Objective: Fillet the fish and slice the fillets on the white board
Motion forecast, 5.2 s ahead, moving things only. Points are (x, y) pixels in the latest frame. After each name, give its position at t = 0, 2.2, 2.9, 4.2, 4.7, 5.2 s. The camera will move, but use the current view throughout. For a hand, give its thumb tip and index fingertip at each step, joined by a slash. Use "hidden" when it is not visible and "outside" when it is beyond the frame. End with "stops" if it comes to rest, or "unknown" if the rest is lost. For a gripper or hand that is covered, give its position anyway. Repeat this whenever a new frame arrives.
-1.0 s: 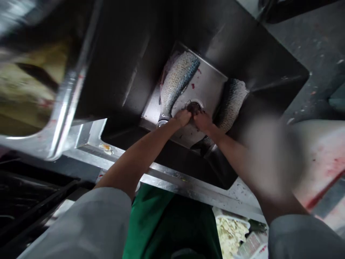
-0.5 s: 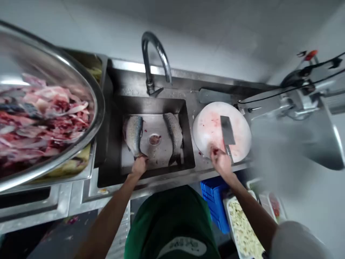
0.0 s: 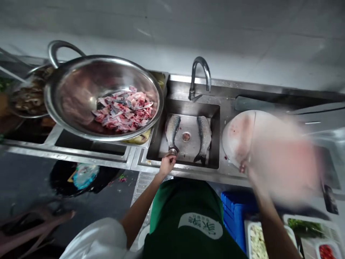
steel cleaver: hidden (190, 140) hidden (196, 129) (222, 135) (259, 143)
left hand: (175, 158)/(178, 158) (192, 146)/(200, 147) (197, 152)/(203, 151) (201, 152)/(202, 153) unknown

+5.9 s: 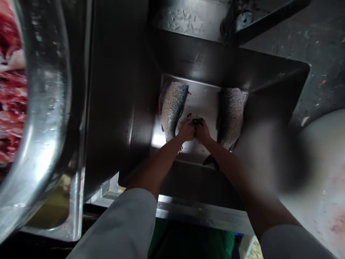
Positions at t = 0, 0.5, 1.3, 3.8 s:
round perforated metal drain strainer: (197, 123) (197, 121) (203, 155) outside
left hand: (194, 134)/(195, 136) (194, 135)/(195, 136) (193, 162)/(197, 161) outside
right hand: (189, 132)/(189, 133) (186, 126)/(184, 124) (205, 143)/(198, 150) outside

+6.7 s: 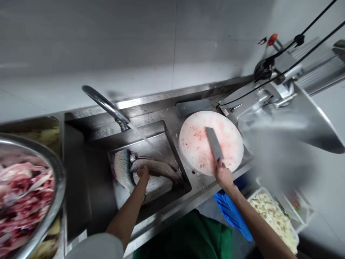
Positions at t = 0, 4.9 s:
steel cleaver: (215, 146) (202, 138)
left hand: (145, 159)/(147, 161) (150, 170)/(151, 167)
right hand: (218, 168)/(218, 160) (218, 159)/(221, 156)

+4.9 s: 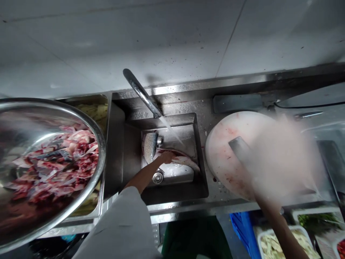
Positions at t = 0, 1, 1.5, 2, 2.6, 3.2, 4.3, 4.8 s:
headless fish with dark tail: (176, 158) (162, 141) (165, 149) (159, 166) (166, 173) (250, 157) (258, 159) (259, 159)
steel cleaver: (241, 153) hidden hidden hidden (246, 159) (312, 193) (294, 185) (291, 182)
left hand: (171, 160)/(173, 157) (164, 150)/(169, 147) (161, 160)/(166, 156) (157, 176)/(161, 172) (169, 193)/(160, 188) (252, 155)/(242, 153) (255, 166)/(258, 161) (252, 176)/(256, 169)

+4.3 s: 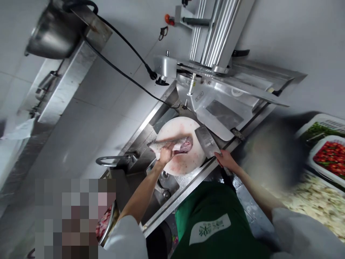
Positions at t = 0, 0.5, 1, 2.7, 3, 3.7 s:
steel cleaver: (208, 142) (206, 142) (206, 143) hidden (194, 136) (189, 137)
left hand: (173, 151)/(176, 146) (176, 157)/(180, 151) (177, 152)/(178, 144) (176, 154)/(183, 144) (176, 153)/(183, 144) (169, 157)/(174, 148)

